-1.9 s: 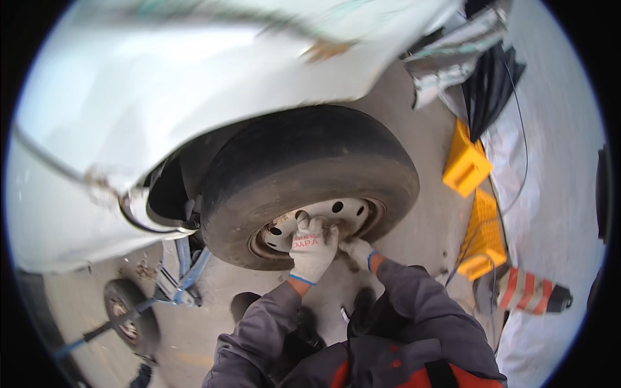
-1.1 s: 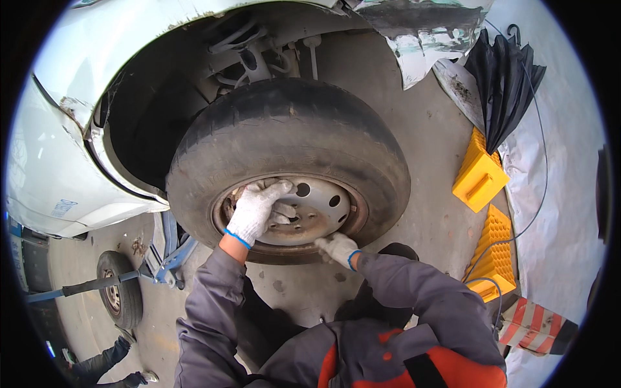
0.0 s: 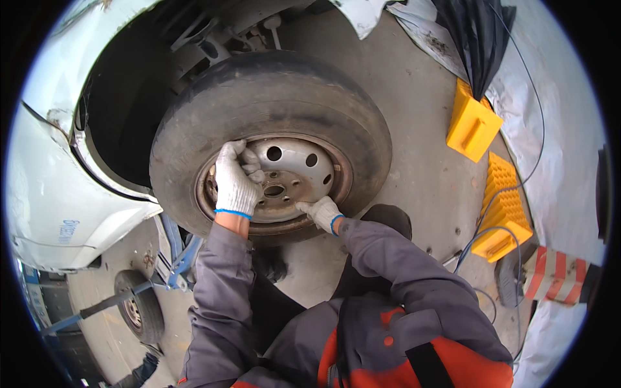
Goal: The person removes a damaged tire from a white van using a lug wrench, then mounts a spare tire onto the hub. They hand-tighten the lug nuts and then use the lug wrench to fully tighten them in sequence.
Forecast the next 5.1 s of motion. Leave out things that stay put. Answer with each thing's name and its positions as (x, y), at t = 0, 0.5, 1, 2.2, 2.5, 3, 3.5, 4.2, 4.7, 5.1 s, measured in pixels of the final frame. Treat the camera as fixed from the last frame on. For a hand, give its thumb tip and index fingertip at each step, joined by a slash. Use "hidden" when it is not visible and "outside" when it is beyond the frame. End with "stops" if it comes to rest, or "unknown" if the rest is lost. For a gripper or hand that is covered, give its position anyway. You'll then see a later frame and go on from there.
spare tire on white steel rim: (271, 153) (263, 130) (266, 128) (261, 113) (261, 115) (265, 114) (261, 117) (255, 108) (264, 112) (270, 110)
metal lug nut: hidden hidden hidden (432, 292) (432, 292) hidden hidden (430, 329) (454, 255) (290, 151)
left hand: (240, 139)/(239, 154) (230, 114)/(229, 126) (231, 110)/(229, 119) (245, 100)/(246, 113) (247, 107)/(249, 120) (255, 114)/(259, 121) (259, 110)/(262, 116) (238, 101)/(240, 99) (250, 132)/(253, 125) (274, 178)/(280, 175)
right hand: (297, 206)/(308, 217) (291, 175)/(304, 182) (288, 173)/(301, 178) (276, 159)/(284, 160) (274, 163)/(283, 165) (277, 166)/(283, 167) (302, 156)/(307, 162) (415, 324)/(422, 329) (440, 257)/(443, 256) (291, 159)/(297, 152)

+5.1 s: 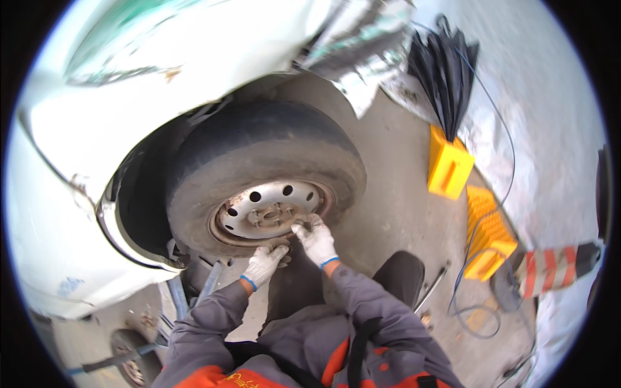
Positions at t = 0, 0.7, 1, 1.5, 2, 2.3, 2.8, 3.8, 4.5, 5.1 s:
metal lug nut: (297, 224) (275, 213) (280, 209) (281, 213) (278, 215) (278, 215) hidden hidden hidden hidden
left hand: (281, 247)/(285, 244) (197, 149)/(197, 142) (220, 129)/(216, 132) (220, 131)/(214, 133) (218, 128)/(212, 130) (215, 132)/(210, 133) (211, 127)/(204, 125) (201, 117)/(188, 119) (181, 119)/(168, 114) (190, 127)/(182, 125)
right hand: (293, 228)/(297, 221) (279, 214)/(290, 211) (283, 209)/(288, 214) (286, 206)/(277, 217) (270, 233)/(268, 232) (255, 246)/(256, 245) (254, 245)/(255, 248) (394, 351)/(400, 352) (414, 286)/(416, 282) (444, 255)/(441, 260)

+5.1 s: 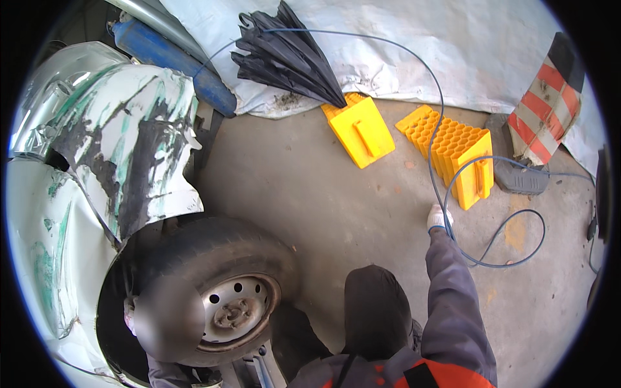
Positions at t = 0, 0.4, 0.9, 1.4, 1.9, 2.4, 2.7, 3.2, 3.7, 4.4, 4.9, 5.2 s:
left hand: (133, 300)/(132, 300) (133, 304)/(132, 302) (258, 328)/(267, 328) (259, 339)/(270, 335) (250, 335)/(252, 327) (247, 332)/(251, 326) (250, 335)/(255, 330) (254, 338)/(260, 332) (258, 345)/(262, 340) (259, 345)/(263, 342) stops
right hand: (434, 205)/(436, 210) (372, 222)/(371, 215) (268, 345)/(265, 332) (257, 339)/(249, 326) (257, 335)/(245, 322) (245, 321)/(253, 310) (238, 323)/(248, 310) (235, 315)/(245, 317) (235, 319)/(249, 317) (232, 315)/(237, 325) (228, 320)/(236, 331) (232, 313)/(239, 321)

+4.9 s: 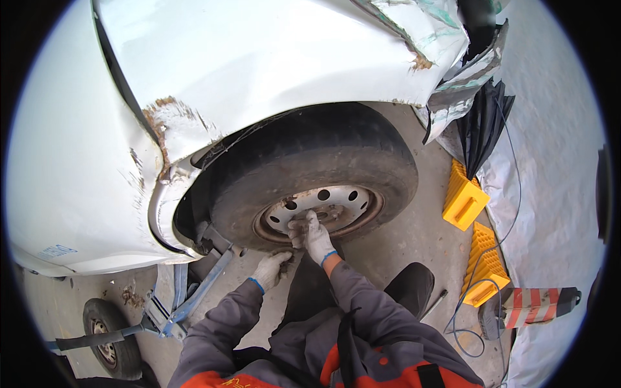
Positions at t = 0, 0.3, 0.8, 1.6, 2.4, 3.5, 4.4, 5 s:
left hand: (288, 254)/(291, 252) (285, 257)/(289, 251) (282, 244)/(289, 248) (299, 248)/(295, 234) (293, 246)/(294, 235) (284, 247)/(289, 251) (310, 238)/(312, 242) (311, 230)/(311, 229)
right hand: (308, 212)/(294, 226) (316, 211)/(304, 220) (316, 210)/(305, 218) (296, 240)/(301, 243) (300, 226)/(306, 231) (308, 223)/(297, 231) (315, 242)/(319, 238) (318, 234)/(323, 233)

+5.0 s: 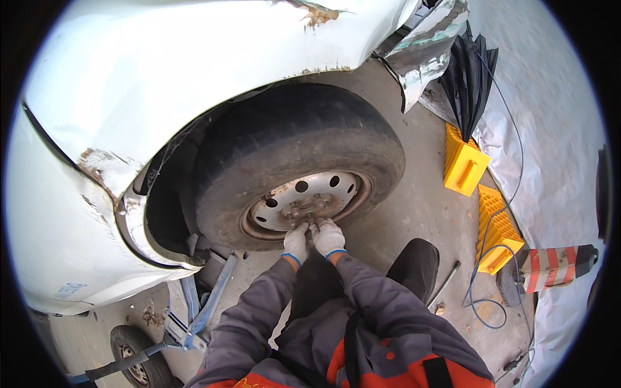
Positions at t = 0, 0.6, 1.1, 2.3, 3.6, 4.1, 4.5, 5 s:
left hand: (306, 221)/(306, 221) (305, 226)/(307, 224) (305, 234)/(305, 228) (318, 229)/(322, 228) (323, 214)/(331, 211) (320, 214)/(326, 212) (319, 206)/(327, 205) (316, 212)/(321, 211)
right hand: (313, 225)/(318, 223) (317, 224)/(325, 221) (329, 227)/(333, 222) (323, 235)/(330, 229) (328, 216)/(335, 215) (327, 207)/(325, 216) (334, 205)/(342, 208) (447, 248)/(438, 251)

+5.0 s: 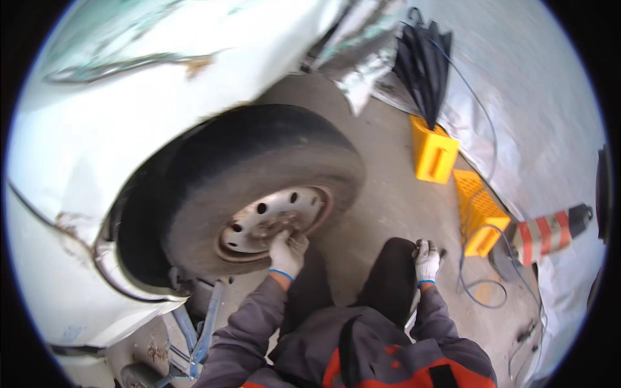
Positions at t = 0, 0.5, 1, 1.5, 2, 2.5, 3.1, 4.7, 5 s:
L-shaped steel lug wrench: (412, 318) (418, 291) (430, 291) (429, 270) (361, 267) (255, 339) (244, 345) (288, 311) (350, 266)
left hand: (284, 231)/(289, 229) (268, 232)/(272, 226) (284, 232)/(283, 229) (293, 234)/(291, 232) (369, 268)/(379, 256) (311, 255)/(320, 269) (303, 260)/(312, 271) (287, 286)/(303, 302) (339, 271)/(342, 262)
right hand: (424, 240)/(416, 244) (396, 323)/(402, 327) (416, 324)/(416, 327) (429, 317)/(430, 322) (433, 271)/(443, 270) outside outside (370, 267)/(365, 247) (437, 269)/(448, 265)

